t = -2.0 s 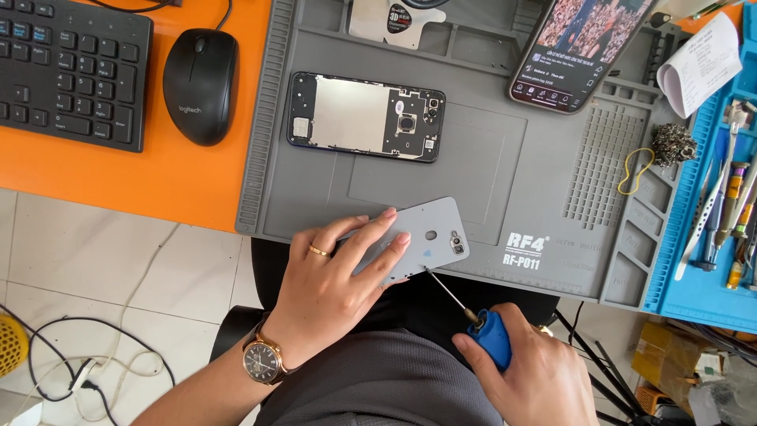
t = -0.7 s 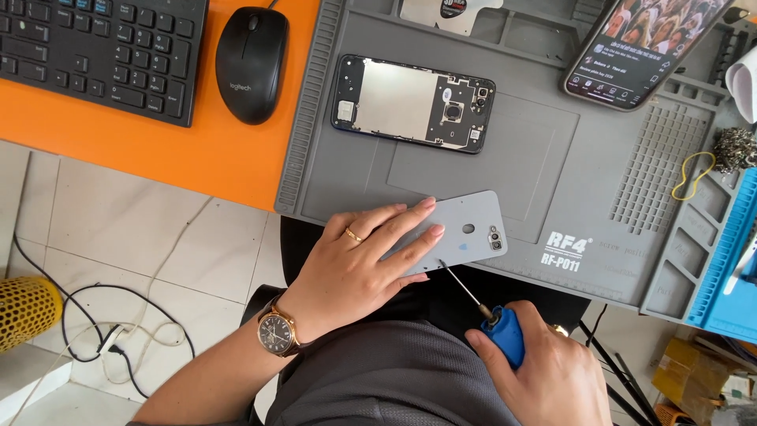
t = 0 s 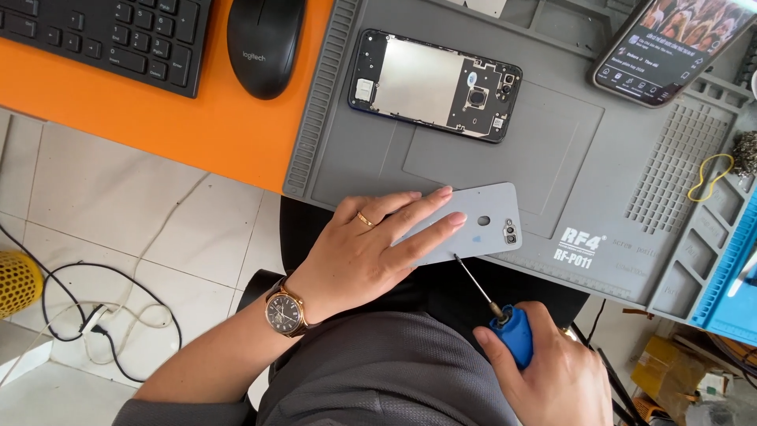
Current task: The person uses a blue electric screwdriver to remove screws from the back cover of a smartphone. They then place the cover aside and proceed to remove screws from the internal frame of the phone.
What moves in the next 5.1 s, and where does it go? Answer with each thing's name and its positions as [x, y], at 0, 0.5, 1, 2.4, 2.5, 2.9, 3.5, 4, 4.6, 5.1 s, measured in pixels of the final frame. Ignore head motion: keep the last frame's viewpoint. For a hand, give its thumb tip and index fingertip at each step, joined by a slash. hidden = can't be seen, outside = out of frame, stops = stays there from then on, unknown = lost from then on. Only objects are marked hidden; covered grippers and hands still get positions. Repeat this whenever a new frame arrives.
blue electric screwdriver: [513, 333] [487, 334] [472, 333] [587, 347] [579, 346] [563, 338] [571, 337] [566, 335] [553, 348] [552, 353]
phone back cover: [459, 224] [460, 222] [462, 218] [635, 236] [637, 234] [588, 228] [574, 221] [565, 214] [550, 211] [544, 211]
left hand: [421, 235]/[457, 220] [419, 233]/[445, 215] [410, 236]/[441, 207] [491, 308]/[531, 237] [489, 302]/[529, 232] [485, 295]/[518, 229] [487, 294]/[515, 229] [488, 293]/[513, 226] stops
right hand: [483, 329]/[520, 317] [454, 330]/[494, 316] [442, 333]/[481, 314] [570, 347]/[559, 323] [549, 346]/[564, 320] [529, 339]/[561, 318] [536, 338]/[567, 315] [536, 337]/[562, 321] [520, 354]/[547, 331] [518, 359]/[543, 332]

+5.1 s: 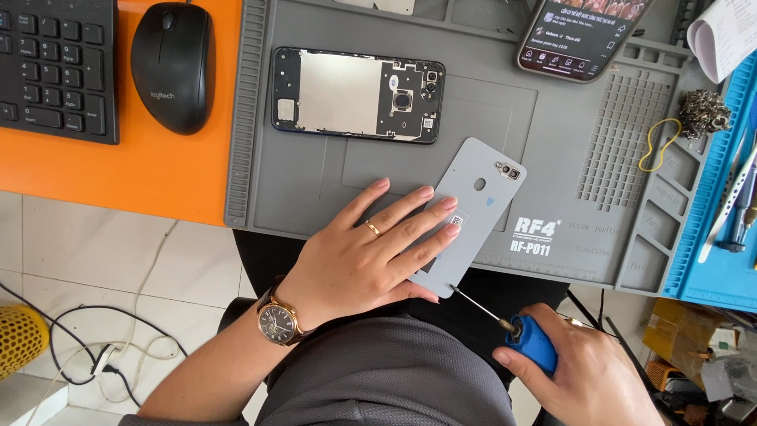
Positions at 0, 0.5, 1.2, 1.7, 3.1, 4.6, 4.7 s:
blue electric screwdriver: [532, 342] [515, 340] [495, 332] [536, 368] hidden [515, 334] [510, 336]
left hand: [443, 295]/[456, 224] [426, 247]/[458, 224] [421, 248]/[460, 227] [336, 231]/[351, 213] [453, 394]/[459, 383] [505, 382]/[527, 311] [506, 383]/[511, 341]
right hand: [498, 352]/[523, 321] [483, 349]/[510, 319] [462, 342]/[494, 319] [540, 414]/[496, 342] [452, 370]/[428, 360] [377, 367]/[350, 353] [369, 294]/[344, 285]

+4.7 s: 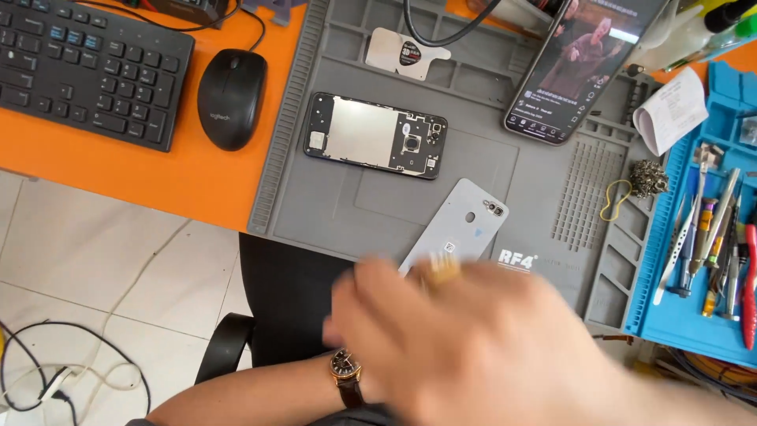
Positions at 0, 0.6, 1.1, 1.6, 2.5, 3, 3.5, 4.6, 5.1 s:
blue electric screwdriver: [488, 357] [457, 366] [453, 362] [476, 383] [479, 395] [474, 383] [477, 397] [449, 390] [428, 409]
small thin metal pry card: [383, 49] [461, 125] [583, 245] [587, 371] [665, 376] [583, 387] [601, 341] [612, 296] [612, 296]
left hand: [483, 395]/[489, 361] [456, 397]/[474, 352] [460, 393]/[470, 342] [493, 425]/[492, 376] outside/[490, 385] [493, 422]/[487, 385] outside/[492, 397] [458, 423]/[467, 377] outside/[441, 400]
right hand: [382, 279]/[364, 270] [410, 53]/[405, 52] [613, 247]/[606, 250] [581, 399]/[584, 383] [659, 385]/[660, 387] [599, 392]/[602, 389] [612, 355]/[612, 353] [533, 392]/[526, 381] outside

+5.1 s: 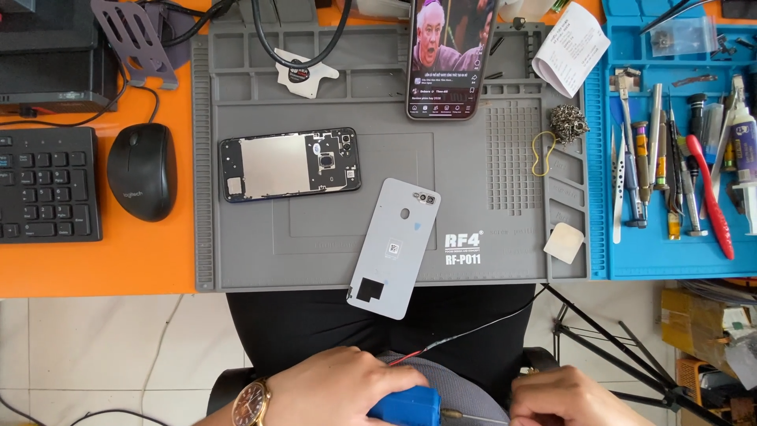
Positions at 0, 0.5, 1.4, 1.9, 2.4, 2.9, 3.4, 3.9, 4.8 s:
blue electric screwdriver: [408, 407] [301, 388] [552, 366] [504, 359] [485, 339] [477, 346] [503, 346] [492, 331] [487, 375]
phone back cover: [394, 248] [394, 248] [394, 248] [393, 250] [403, 298] [382, 335] [411, 353] [396, 266] [429, 328]
left hand: outside/[424, 394] outside/[340, 373] [392, 329]/[386, 274] [341, 274]/[373, 245] [366, 302]/[385, 290] [360, 325]/[355, 334] [333, 340]/[365, 337] [355, 282]/[376, 264] [395, 324]/[363, 345]

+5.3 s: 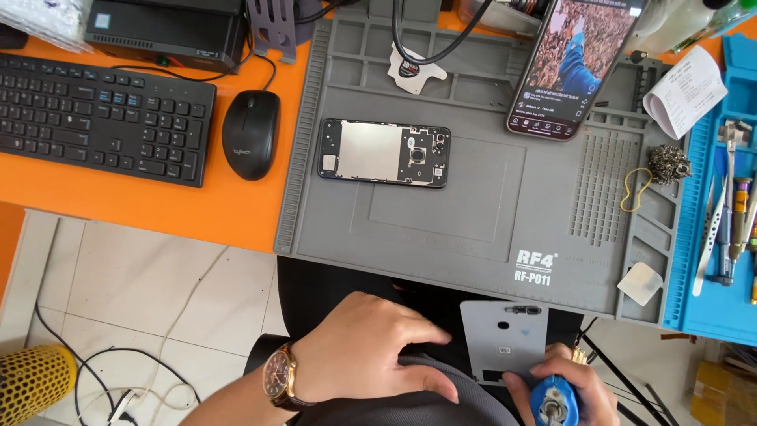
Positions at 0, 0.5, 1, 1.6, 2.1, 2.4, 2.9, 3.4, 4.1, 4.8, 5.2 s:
blue electric screwdriver: [554, 401] [538, 413] [543, 419] [542, 403] [592, 380] [617, 316] [606, 304] [604, 293] [588, 284] [582, 280] [575, 316]
phone back cover: [505, 343] [392, 180] [420, 43] [406, 88] stops
opened smartphone with exposed internal frame: [384, 153] [384, 153] [384, 153] [389, 157] [426, 231] [449, 252] [449, 250] [448, 249] [440, 246] stops
left hand: [454, 391]/[438, 347] [376, 192]/[363, 173] [404, 22]/[389, 5] [376, 202]/[383, 109] [406, 267]/[421, 199] [438, 278]/[442, 236] [443, 277]/[436, 233] [440, 278]/[431, 233] [403, 259]/[392, 224] [403, 257]/[392, 217] [410, 274]/[404, 221]
right hand: [501, 374]/[536, 364] [491, 377]/[517, 380] [496, 391]/[523, 383] [499, 385]/[524, 372] [582, 400]/[572, 344] [581, 322]/[635, 302] [572, 309]/[625, 306] [572, 302]/[618, 290] [556, 293]/[602, 278] [551, 289]/[593, 271] [542, 316]/[587, 303]

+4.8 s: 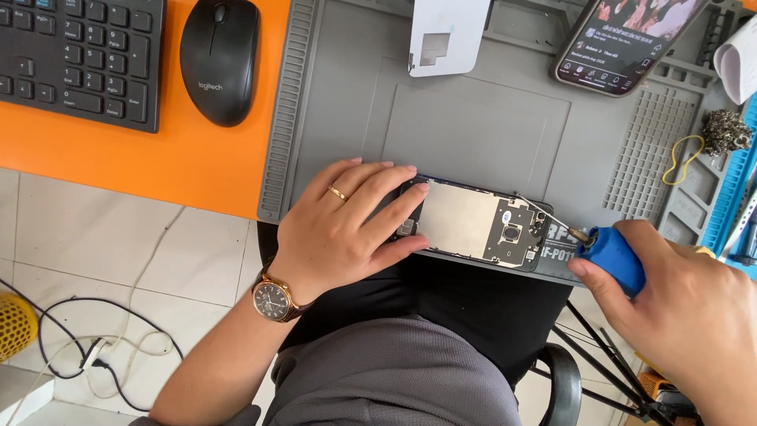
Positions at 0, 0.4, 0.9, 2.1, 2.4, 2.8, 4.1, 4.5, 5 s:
blue electric screwdriver: [613, 258] [600, 295] [590, 303] [568, 292] [567, 293] [559, 294] [553, 304] [551, 303] [542, 303]
opened smartphone with exposed internal frame: [473, 224] [472, 223] [493, 229] [514, 241] [514, 242] [517, 243] [504, 241] stops
left hand: [431, 234]/[421, 186] [435, 252]/[436, 193] [471, 262]/[470, 197] [496, 284]/[490, 233] [496, 283]/[489, 235] [498, 282]/[489, 232] [474, 308]/[428, 226] stops
right hand: [579, 267]/[624, 248] [566, 295]/[611, 281] [568, 296]/[597, 286] [543, 286]/[588, 299] [542, 287]/[586, 297] [533, 289]/[577, 293] [526, 299]/[572, 297] [524, 299]/[570, 297] [514, 300]/[561, 291]

